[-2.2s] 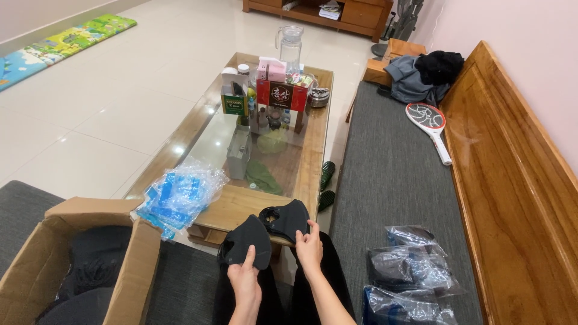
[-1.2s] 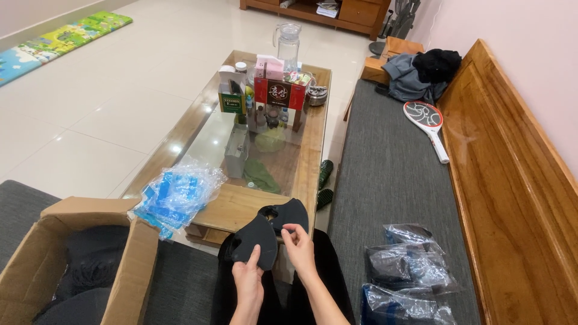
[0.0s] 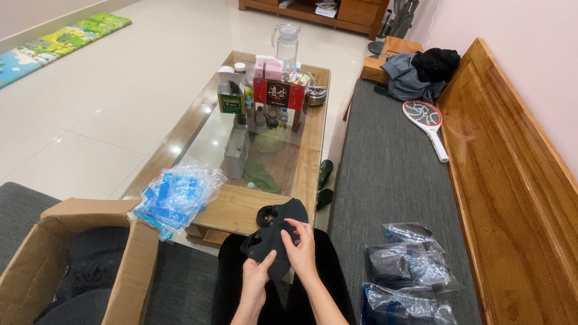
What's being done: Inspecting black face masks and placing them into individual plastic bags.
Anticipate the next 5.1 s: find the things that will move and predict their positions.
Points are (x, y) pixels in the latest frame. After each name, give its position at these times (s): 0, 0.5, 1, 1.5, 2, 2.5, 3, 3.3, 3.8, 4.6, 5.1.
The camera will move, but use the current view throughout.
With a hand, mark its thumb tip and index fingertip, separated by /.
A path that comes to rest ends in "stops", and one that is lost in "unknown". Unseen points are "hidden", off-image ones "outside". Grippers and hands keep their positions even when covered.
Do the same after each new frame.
stack of black face masks: (266, 247) (256, 249) (240, 245) (236, 243) (244, 243) (247, 243) (251, 242) (265, 243) (268, 247) (239, 243) (240, 249)
black face mask: (269, 244) (264, 243) (256, 236) (286, 211) (285, 217) (286, 218) (289, 217) stops
black face mask: hidden hidden hidden hidden hidden hidden hidden (268, 241) (270, 244) (255, 235) (256, 234)
left hand: (272, 253)/(275, 252) (268, 251)/(270, 257) (256, 248)/(259, 250) (239, 248)/(243, 250) (245, 250)/(241, 271) (251, 249)/(255, 249) (254, 248)/(259, 252) (266, 250)/(266, 255) (273, 253)/(271, 256) (252, 246)/(252, 263) (254, 249)/(258, 248)
right hand: (283, 234)/(284, 222) (275, 238)/(279, 236) (266, 250)/(267, 241) (295, 223)/(295, 219) (298, 227)/(307, 218) (297, 228)/(310, 217) (298, 227)/(314, 217) (288, 222)/(285, 220) (282, 229)/(286, 224) (263, 252)/(266, 242) (273, 240)/(272, 235)

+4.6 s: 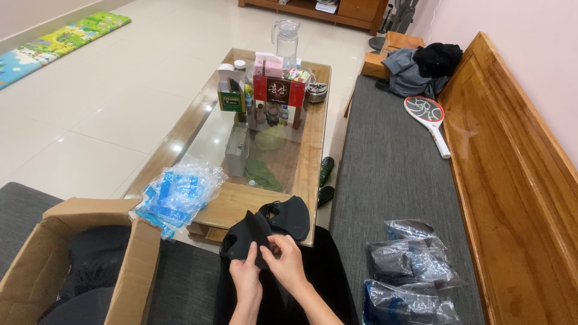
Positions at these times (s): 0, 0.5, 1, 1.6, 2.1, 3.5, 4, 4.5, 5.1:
stack of black face masks: (239, 242) (240, 248) (235, 242) (245, 241) (249, 242) (273, 247) (269, 250) (241, 244) (243, 246)
black face mask: (256, 234) (256, 233) (286, 215) (286, 216) (287, 217) (292, 212) stops
black face mask: hidden hidden hidden hidden hidden (275, 244) (273, 245) (257, 236) (260, 229)
left hand: (252, 245)/(252, 262) (254, 248)/(259, 247) (237, 251)/(237, 259) (246, 249)/(248, 260) (251, 250)/(252, 255) (277, 253)/(276, 255) (279, 255)/(278, 255) (259, 246)/(263, 254) (254, 247)/(257, 248)
right hand: (264, 251)/(266, 241) (273, 239)/(272, 234) (299, 225)/(302, 222) (299, 229)/(305, 221) (299, 229)/(307, 220) (284, 228)/(289, 221) (280, 233)/(282, 228) (266, 248)/(271, 243) (276, 232)/(276, 223)

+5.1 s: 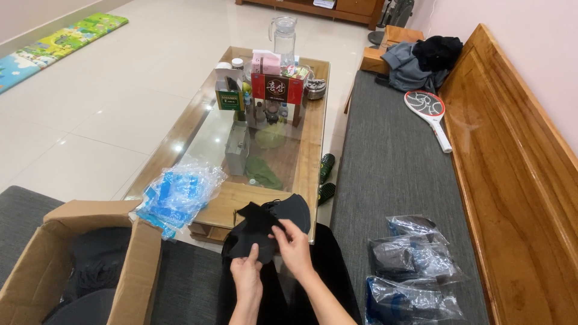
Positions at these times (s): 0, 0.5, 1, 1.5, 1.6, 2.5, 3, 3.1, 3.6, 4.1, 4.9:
stack of black face masks: (242, 246) (239, 240) (243, 239) (246, 239) (248, 239) (267, 244) (240, 243) (239, 243) (248, 247) (237, 241) (246, 242)
black face mask: (258, 227) (285, 213) (286, 214) (287, 215) (287, 215) (289, 212) (289, 212) (289, 212) (289, 212) hidden hidden
black face mask: hidden hidden hidden hidden hidden (270, 241) (253, 234) (252, 233) (253, 229) (285, 210) (286, 214)
left hand: (254, 246)/(256, 247) (242, 248)/(246, 245) (246, 248)/(250, 247) (249, 248)/(254, 249) (249, 248)/(254, 247) (272, 251)/(272, 252) (252, 244)/(249, 260) (251, 244)/(248, 259) (250, 246)/(249, 256) (238, 249)/(239, 255) (246, 250)/(248, 253)
right hand: (274, 231)/(274, 221) (295, 226)/(302, 217) (296, 228)/(306, 214) (295, 228)/(306, 214) (295, 228)/(308, 213) (280, 230)/(283, 224) (265, 248)/(267, 243) (262, 250)/(265, 246) (271, 233)/(267, 229) (298, 219)/(304, 211) (299, 224)/(308, 214)

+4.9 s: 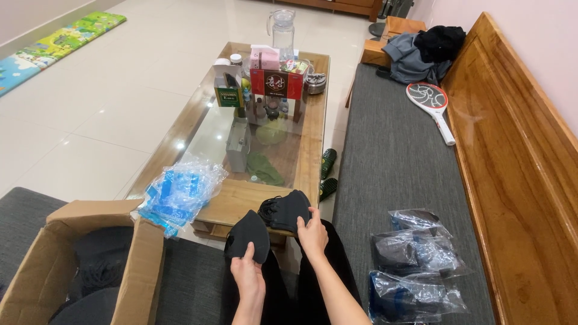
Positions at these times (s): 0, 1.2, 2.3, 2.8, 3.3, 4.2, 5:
stack of black face masks: (247, 238) (261, 235) (248, 242) (254, 244) (244, 236) (249, 237) (250, 238)
black face mask: hidden (263, 233) (258, 228) (254, 227) (289, 206) stops
left hand: (248, 246)/(250, 249) (259, 241)/(265, 246) (256, 240)/(259, 243) (256, 244)/(259, 245) (243, 244)/(246, 248) (248, 246)/(252, 250) (249, 247)/(253, 250)
right hand: (301, 219)/(310, 210) (292, 214)/(290, 213) (269, 243)/(273, 242) (275, 232)/(271, 225) (301, 216)/(308, 208) (302, 221)/(312, 208) (302, 221)/(306, 208)

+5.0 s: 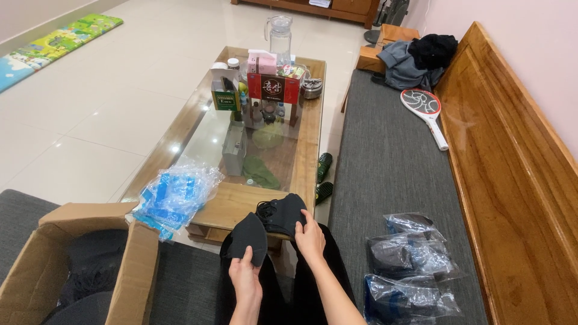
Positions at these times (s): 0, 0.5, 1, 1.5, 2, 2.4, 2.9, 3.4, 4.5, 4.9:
black face mask: hidden (251, 237) (257, 235) (258, 234) (254, 233) (252, 232) (284, 211) (286, 213) stops
left hand: (246, 250)/(250, 252) (250, 249)/(251, 245) (254, 247)/(252, 244) (257, 247)/(256, 250) (254, 246)/(250, 257) (258, 250)/(258, 246) (245, 250)/(243, 245) (248, 250)/(248, 245) stops
right hand: (299, 224)/(304, 211) (284, 228)/(284, 222) (264, 246)/(265, 241) (264, 245)/(272, 220) (263, 249)/(266, 239) (267, 238)/(265, 231) (295, 218)/(302, 213) (298, 222)/(307, 211) (297, 222)/(308, 211) (271, 239)/(270, 235)

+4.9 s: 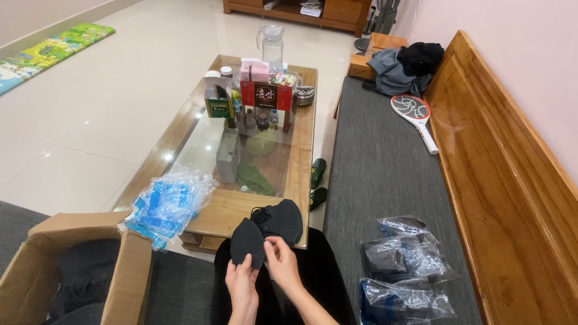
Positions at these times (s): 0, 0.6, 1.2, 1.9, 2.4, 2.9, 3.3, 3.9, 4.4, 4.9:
black face mask: (247, 243) (251, 234) (286, 214) (279, 217) hidden hidden hidden hidden hidden hidden
left hand: (247, 257)/(246, 252) (253, 260)/(241, 253) (256, 264)/(252, 255) (259, 265)/(256, 257) (248, 246)/(244, 241) (274, 233)/(267, 229) (248, 234)/(246, 215) (283, 235)/(288, 209) (283, 231)/(282, 214) (281, 232)/(281, 214)
right hand: (267, 246)/(266, 241) (269, 242)/(266, 237) (299, 225)/(306, 219) (288, 226)/(306, 209) (287, 231)/(295, 226) (287, 230)/(296, 220) (286, 233)/(294, 221) (290, 234)/(293, 219) (292, 234)/(293, 220) (295, 234)/(296, 212)

